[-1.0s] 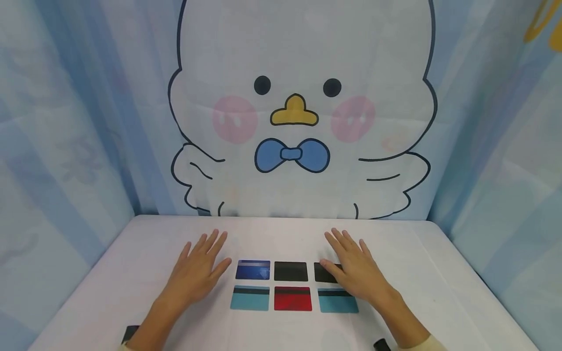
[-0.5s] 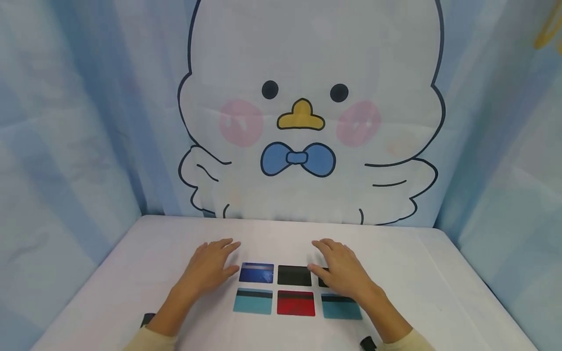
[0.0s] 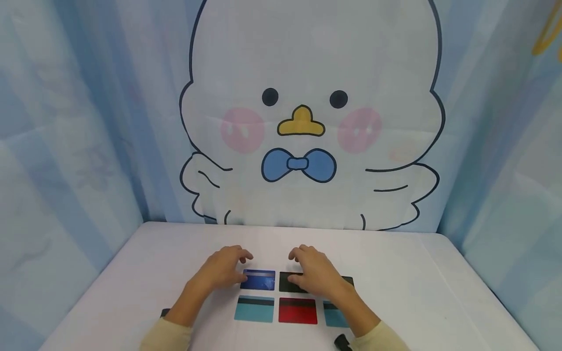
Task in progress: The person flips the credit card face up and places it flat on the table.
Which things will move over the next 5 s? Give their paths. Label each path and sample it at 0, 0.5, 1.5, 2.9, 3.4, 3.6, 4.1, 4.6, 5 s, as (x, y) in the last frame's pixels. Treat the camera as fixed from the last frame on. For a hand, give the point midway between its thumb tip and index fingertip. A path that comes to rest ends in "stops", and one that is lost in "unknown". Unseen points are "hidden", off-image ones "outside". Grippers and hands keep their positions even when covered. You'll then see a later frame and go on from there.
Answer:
dark blue credit card: (258, 280) (258, 280) (259, 280) (255, 275) (256, 271) (255, 270) (256, 268) (260, 267) (263, 267)
right hand: (290, 267) (274, 276) (273, 280) (269, 273) (269, 270) stops

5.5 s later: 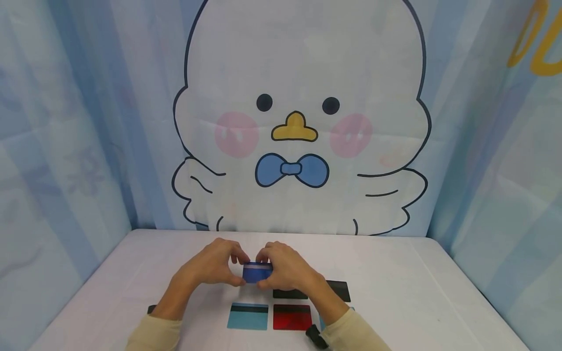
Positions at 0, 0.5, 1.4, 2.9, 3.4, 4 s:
dark blue credit card: (258, 273) (259, 273) (259, 272) (251, 263) stops
right hand: (258, 272) (257, 272) (256, 269) (257, 257) (257, 257) (259, 265)

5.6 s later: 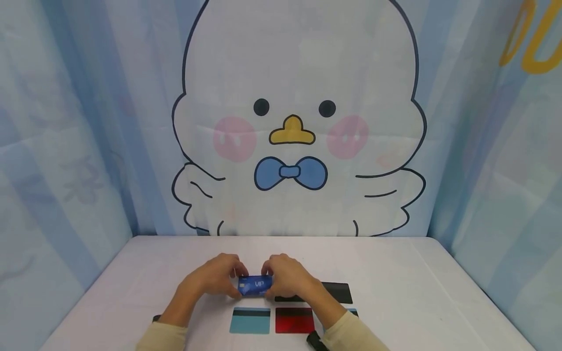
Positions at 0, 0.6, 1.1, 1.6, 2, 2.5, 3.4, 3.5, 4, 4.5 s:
left hand: (247, 285) (246, 288) (246, 288) (245, 287) (241, 291) (240, 307) (239, 318) stops
right hand: (265, 284) (264, 288) (263, 288) (264, 288) (264, 290) (265, 309) (262, 322) stops

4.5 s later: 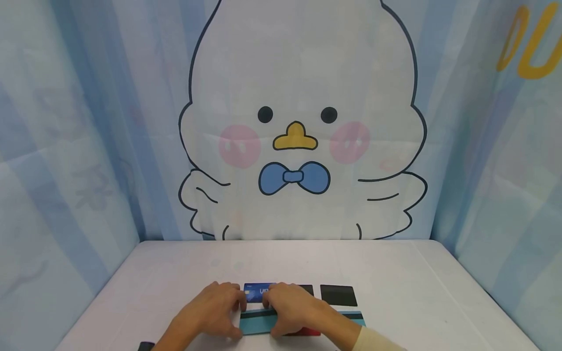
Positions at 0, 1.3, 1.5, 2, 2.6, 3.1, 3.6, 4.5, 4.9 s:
teal credit card: (258, 322) (257, 313) (258, 312) (260, 313) (259, 313) (259, 313) (259, 313) (262, 308) (257, 313)
left hand: (246, 320) (245, 312) (247, 312) (249, 314) (253, 313) (253, 313) (253, 310) (244, 307) (245, 310)
right hand: (268, 320) (268, 313) (267, 313) (262, 313) (259, 313) (256, 313) (256, 311) (256, 303) (257, 303)

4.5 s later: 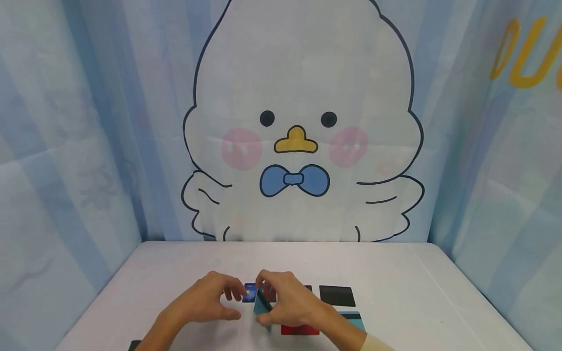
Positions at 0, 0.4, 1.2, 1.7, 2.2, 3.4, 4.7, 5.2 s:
teal credit card: (263, 306) (258, 311) (252, 308) (252, 306) (254, 307) (257, 316) stops
left hand: (245, 305) (246, 308) (249, 315) (246, 312) (246, 311) (249, 315) (248, 316) (256, 302)
right hand: (257, 302) (257, 301) (258, 300) (262, 301) (265, 304) (268, 315) (269, 315) (283, 303)

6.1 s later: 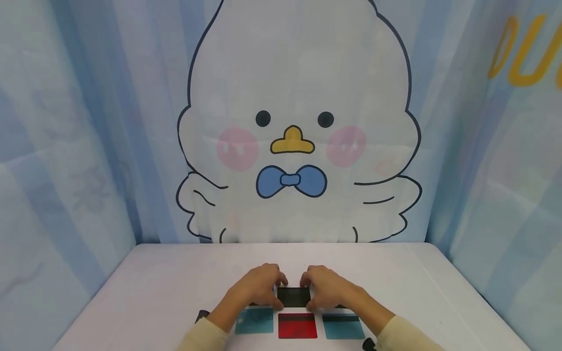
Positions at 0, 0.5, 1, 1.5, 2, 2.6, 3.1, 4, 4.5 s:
right hand: (304, 296) (305, 296) (305, 296) (303, 293) (305, 296) (306, 291) (306, 288) (300, 286) (295, 287)

